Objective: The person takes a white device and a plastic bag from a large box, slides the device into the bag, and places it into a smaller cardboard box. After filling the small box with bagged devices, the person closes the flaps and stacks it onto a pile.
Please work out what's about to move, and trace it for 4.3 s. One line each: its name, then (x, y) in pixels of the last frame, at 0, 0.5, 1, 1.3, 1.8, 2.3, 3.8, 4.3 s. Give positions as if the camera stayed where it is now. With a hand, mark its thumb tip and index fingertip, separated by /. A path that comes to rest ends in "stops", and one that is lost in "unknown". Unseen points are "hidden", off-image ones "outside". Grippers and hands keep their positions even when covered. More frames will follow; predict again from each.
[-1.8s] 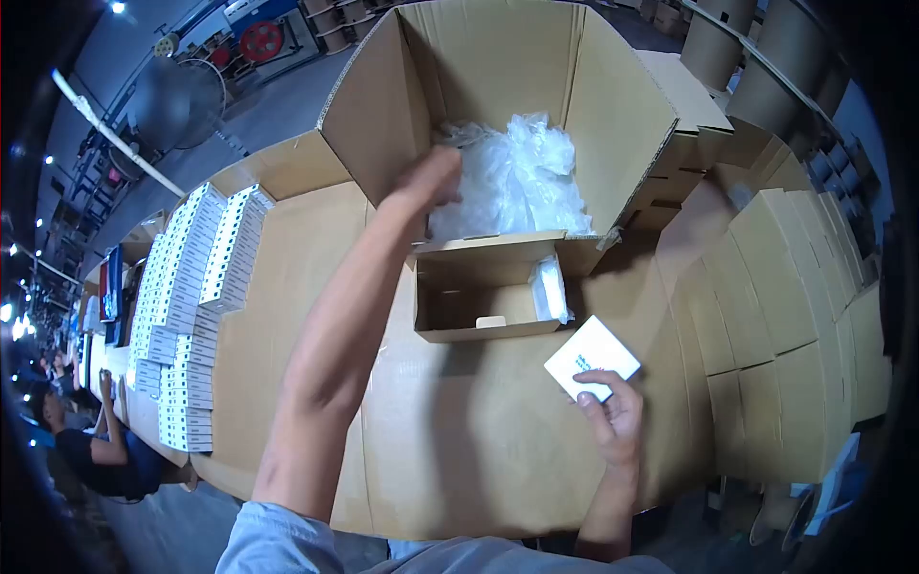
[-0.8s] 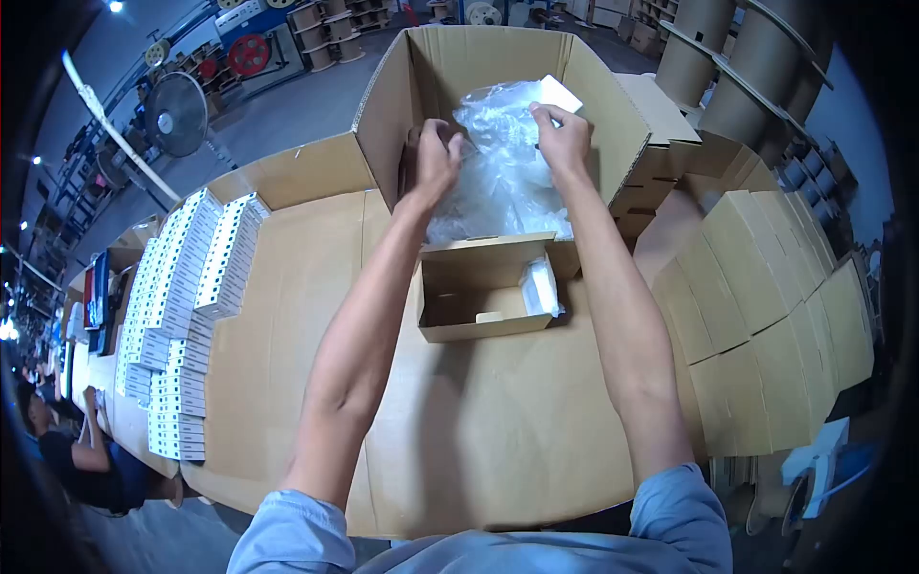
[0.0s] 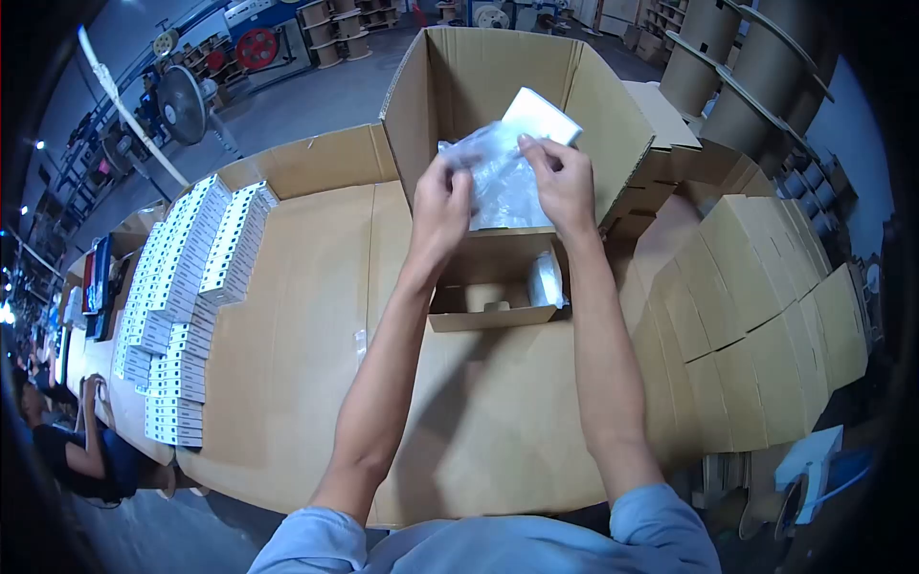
white square device: (540, 125) (491, 351) (489, 395) (487, 393) (499, 394) (508, 400) (453, 394) (454, 396)
clear plastic bag: (491, 169) (448, 356) (444, 408) (442, 415) (453, 410) (452, 400) (447, 413) (452, 405)
left hand: (467, 171)/(477, 169) (414, 358)/(427, 352) (406, 396)/(389, 374) (428, 405)/(421, 391) (444, 396)/(434, 390) (368, 359)/(371, 341) (427, 403)/(439, 384) (414, 394)/(428, 376)
right hand: (518, 142)/(523, 151) (461, 378)/(472, 365) (470, 420)/(470, 421) (465, 421)/(473, 420) (474, 426)/(484, 420) (477, 432)/(494, 427) (469, 423)/(483, 374) (486, 406)/(492, 395)

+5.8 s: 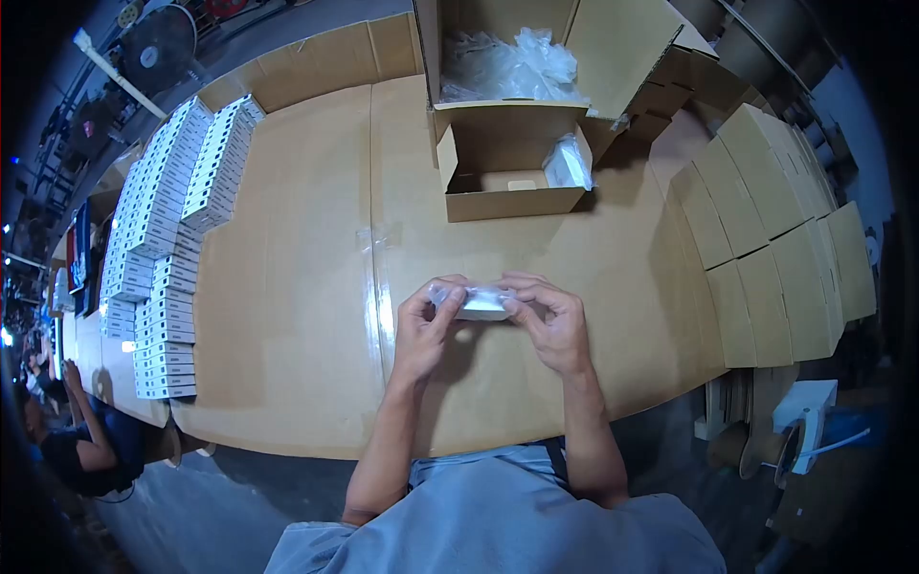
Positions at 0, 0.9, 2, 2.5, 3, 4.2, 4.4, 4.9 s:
white square device: (481, 303) (480, 304) (555, 160) (559, 168) stops
clear plastic bag: (475, 300) (478, 306) (555, 160) (559, 168) stops
white square device: hidden hidden hidden (189, 219) (216, 229) (624, 207) (686, 164) (573, 237)
clear plastic bag: hidden hidden hidden hidden hidden (548, 40) (607, 56) (516, 249)
left hand: (457, 288)/(468, 287) (455, 301)/(456, 268) (209, 285)/(201, 268) (199, 229)/(190, 211) (222, 254)/(212, 242) (529, 18)/(534, 6) (562, 30)/(573, 8) (450, 134)/(444, 132)
right hand: (506, 303)/(505, 303) (490, 317)/(490, 293) (564, 174)/(568, 167) (568, 177)/(583, 172) (525, 216)/(536, 182) (620, 236)/(612, 218) (668, 198)/(667, 165) (548, 258)/(541, 262)

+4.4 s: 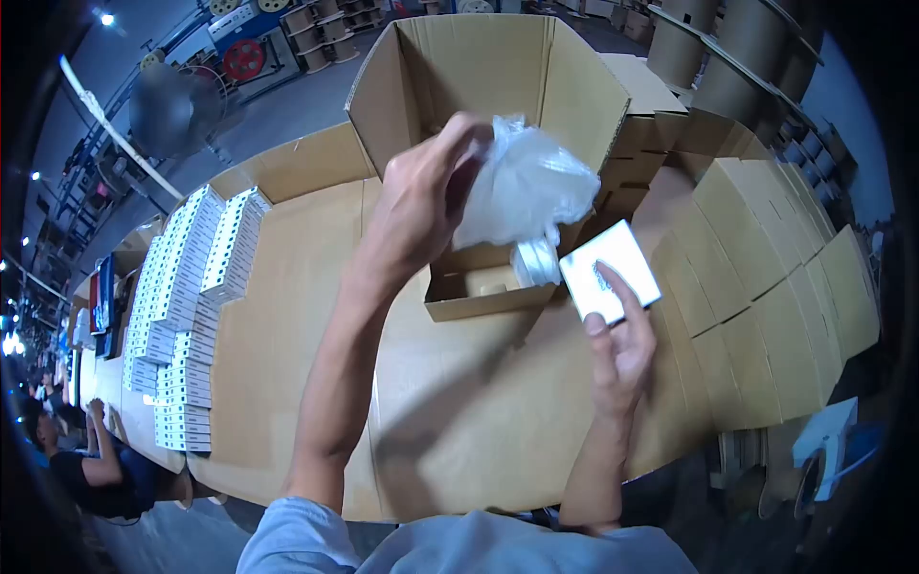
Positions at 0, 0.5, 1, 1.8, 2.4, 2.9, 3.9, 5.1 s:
white square device: (610, 277) (512, 350) (497, 366) (501, 367) (499, 380) (507, 328) (440, 367) (438, 395)
clear plastic bag: (520, 184) (455, 367) (441, 376) (451, 386) (438, 376) (441, 406) (440, 407) (433, 391)
left hand: (474, 165)/(482, 140) (388, 276)/(387, 272) (419, 371)/(430, 370) (454, 368)/(442, 367) (436, 389)/(415, 354) (460, 420)/(436, 375) (419, 376)/(438, 369) (399, 372)/(411, 346)
right hand: (587, 317)/(599, 274) (492, 367)/(490, 369) (478, 384)/(480, 385) (483, 390)/(491, 391) (474, 404)/(483, 402) (525, 355)/(577, 302) (462, 355)/(478, 325) (458, 394)/(467, 365)

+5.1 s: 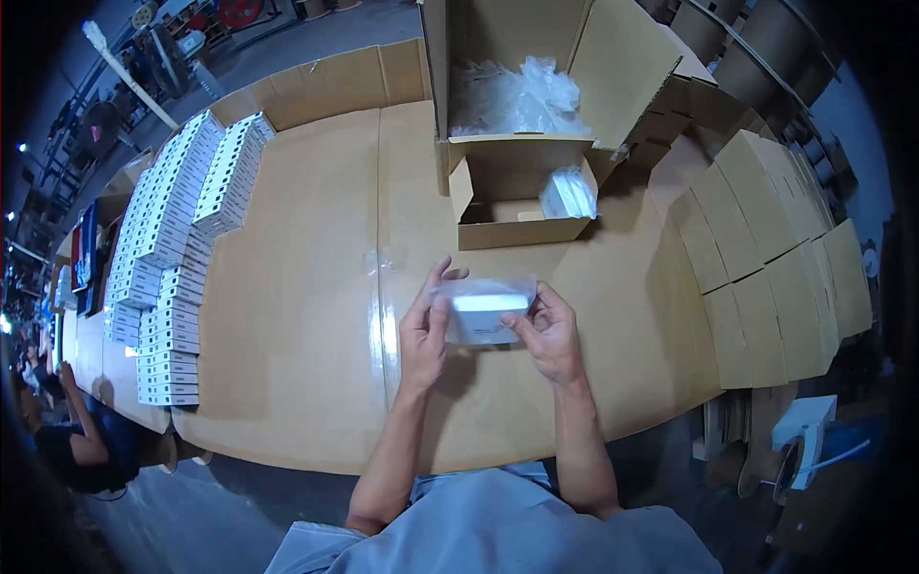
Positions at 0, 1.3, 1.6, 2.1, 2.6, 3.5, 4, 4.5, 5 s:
white square device: (488, 316) (490, 320) (490, 271) (555, 186) (554, 194) stops
clear plastic bag: (487, 310) (484, 321) (485, 269) (555, 186) (554, 194) stops
white square device: hidden hidden hidden hidden (206, 225) (501, 255) (617, 242) (618, 61) (562, 37)
clear plastic bag: hidden hidden hidden hidden hidden hidden hidden (501, 49) (519, 67)
left hand: (441, 291)/(450, 265) (475, 326)/(478, 305) (426, 303)/(430, 287) (260, 252)/(245, 232) (210, 234)/(201, 214) (480, 302)/(479, 275) (498, 101)/(490, 95) (486, 38)/(480, 34) (485, 52)/(491, 43)
right hand: (499, 321)/(507, 290) (507, 327)/(505, 305) (531, 277)/(530, 263) (569, 207)/(571, 191) (561, 202)/(573, 203) (498, 275)/(491, 250) (616, 267)/(607, 255) (601, 81)/(601, 70) (545, 34)/(544, 41)

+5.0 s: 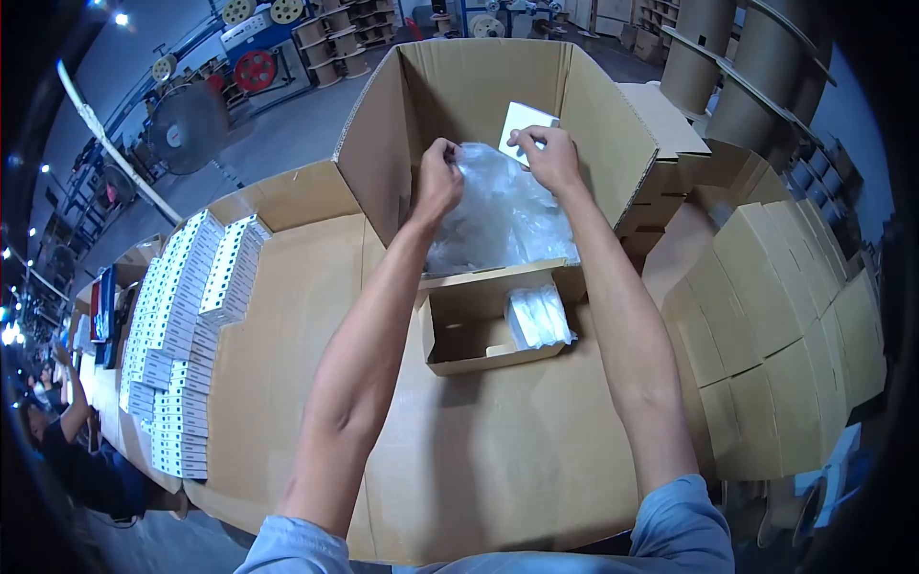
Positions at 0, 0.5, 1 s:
white square device: (528, 133) (553, 129) (528, 306)
clear plastic bag: (485, 175) (504, 137) (462, 328)
left hand: (447, 164)/(455, 151) (462, 144)/(452, 141) (408, 287)/(424, 294)
right hand: (508, 135)/(510, 140) (531, 133)/(536, 138) (485, 348)/(508, 330)

